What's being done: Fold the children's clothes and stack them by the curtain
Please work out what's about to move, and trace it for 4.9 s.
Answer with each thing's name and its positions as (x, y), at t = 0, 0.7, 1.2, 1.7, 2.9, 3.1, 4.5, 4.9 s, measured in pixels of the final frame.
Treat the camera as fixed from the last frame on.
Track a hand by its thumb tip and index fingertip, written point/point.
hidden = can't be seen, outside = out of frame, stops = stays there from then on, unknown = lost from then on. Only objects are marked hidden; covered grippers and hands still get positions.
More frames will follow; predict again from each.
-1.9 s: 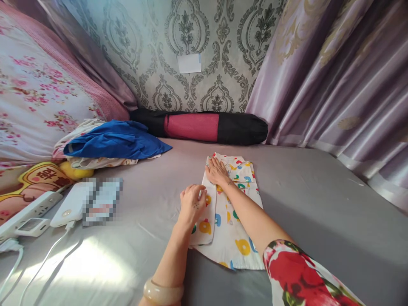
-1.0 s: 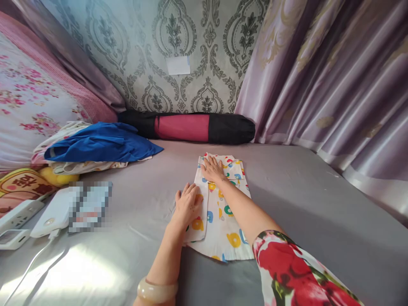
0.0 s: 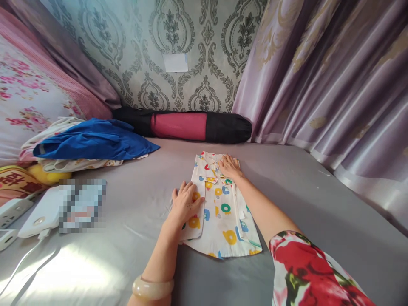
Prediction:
right hand: (220, 160)/(223, 155) (212, 167)/(214, 160) (207, 169)/(208, 161) (202, 163)/(202, 157) (206, 157)/(208, 152) (208, 161)/(209, 156) (204, 175)/(205, 167) (224, 174)/(224, 164)

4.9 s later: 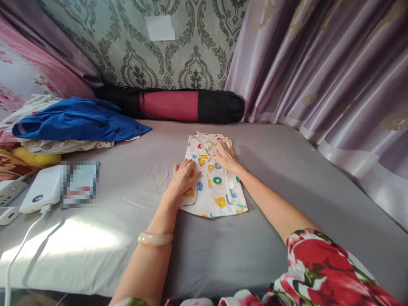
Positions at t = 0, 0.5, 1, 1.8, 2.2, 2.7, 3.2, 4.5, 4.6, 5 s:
white child's shirt with colorful letters: (211, 174) (211, 174) (211, 174) (212, 175) (212, 166) (211, 163) stops
left hand: (198, 172)/(197, 165) (201, 176)/(198, 165) (201, 211)/(197, 197) (176, 202)/(191, 198) (186, 188)/(186, 191) (185, 179)/(181, 181) (194, 186)/(194, 173) (206, 185)/(207, 173) (206, 185)/(207, 172) (199, 181)/(201, 169)
right hand: (216, 151)/(217, 142) (222, 181)/(226, 168) (229, 215)/(225, 196) (250, 205)/(231, 195) (242, 192)/(236, 196) (240, 182)/(242, 188) (232, 184)/(231, 176) (215, 186)/(209, 173) unknown

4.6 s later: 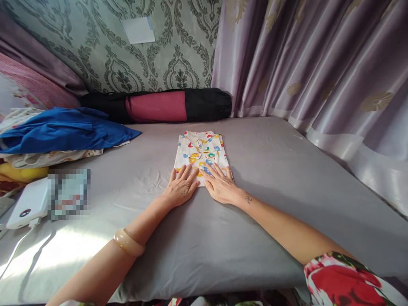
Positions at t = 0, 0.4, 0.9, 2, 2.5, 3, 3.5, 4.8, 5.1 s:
white child's shirt with colorful letters: (202, 159) (202, 159) (202, 159) (202, 156) (204, 166) (204, 180) (204, 166) stops
left hand: (198, 182)/(198, 170) (190, 179)/(192, 167) (190, 180)/(191, 168) (177, 179)/(188, 174) (169, 190)/(187, 185) (174, 204)/(181, 203) (177, 163)/(176, 169) (177, 155)/(177, 156) (177, 156)/(177, 156)

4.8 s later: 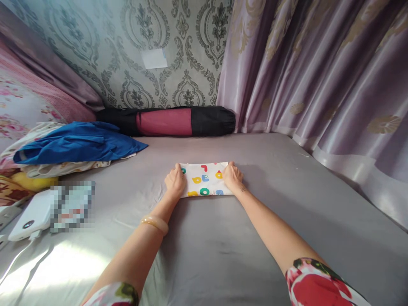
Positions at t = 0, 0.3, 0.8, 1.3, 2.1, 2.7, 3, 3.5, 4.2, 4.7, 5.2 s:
left hand: (180, 170)/(180, 170) (179, 171)/(179, 171) (181, 170)/(178, 171) (202, 184)/(202, 174) (197, 176)/(201, 173) (200, 175)/(201, 167) (201, 174)/(199, 166) (199, 174)/(196, 167) (194, 177)/(189, 168) (194, 181)/(190, 172) (190, 181)/(187, 173)
right hand: (229, 169)/(228, 168) (230, 169)/(229, 167) (227, 169)/(228, 167) (207, 180)/(204, 169) (206, 175)/(203, 168) (204, 175)/(201, 166) (207, 173)/(205, 164) (209, 172)/(209, 163) (215, 173)/(217, 164) (215, 178)/(216, 167) (196, 178)/(201, 167)

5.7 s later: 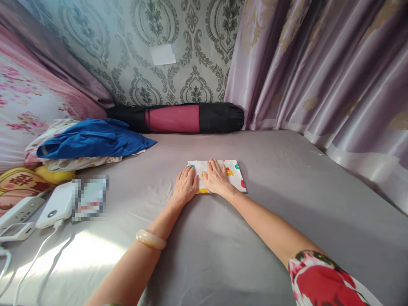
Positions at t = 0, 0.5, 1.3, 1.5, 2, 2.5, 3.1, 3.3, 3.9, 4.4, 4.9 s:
left hand: (196, 177)/(195, 169) (193, 176)/(195, 168) (184, 171)/(187, 166) (183, 169)/(186, 165) (182, 167)/(186, 165) (180, 167)/(185, 165) (193, 179)/(196, 168) (192, 179)/(197, 169) (201, 178)/(201, 170) stops
right hand: (204, 172)/(208, 163) (201, 173)/(205, 164) (194, 174)/(197, 163) (189, 170)/(191, 161) (189, 170)/(190, 162) (185, 183)/(187, 169) (198, 176)/(197, 165) (198, 176)/(197, 165) (204, 173)/(204, 164) (212, 170)/(213, 162) (213, 171)/(214, 163)

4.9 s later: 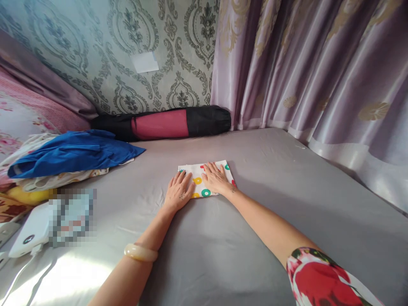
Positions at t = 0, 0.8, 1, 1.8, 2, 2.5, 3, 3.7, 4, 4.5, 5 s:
white child's shirt with colorful letters: (205, 179) (205, 179) (205, 179) (206, 180) (206, 182) (206, 182) (206, 180) (202, 159) (203, 168) (204, 175) (203, 176)
left hand: (193, 184)/(191, 174) (193, 184)/(192, 175) (193, 183)/(191, 175) (191, 170)/(190, 167) (190, 173)/(189, 167) (189, 173)/(189, 168) (191, 171)/(189, 169) (180, 163)/(186, 159) (181, 180)/(189, 179) (179, 192)/(191, 191) (194, 175)/(197, 168)
right hand: (203, 174)/(204, 165) (214, 175)/(217, 165) (215, 178)/(218, 168) (216, 169)/(215, 164) (215, 170)/(214, 162) (216, 173)/(215, 164) (215, 170)/(215, 163) (223, 157)/(213, 157) (222, 175)/(213, 176) (227, 184)/(216, 186) (213, 170)/(206, 165)

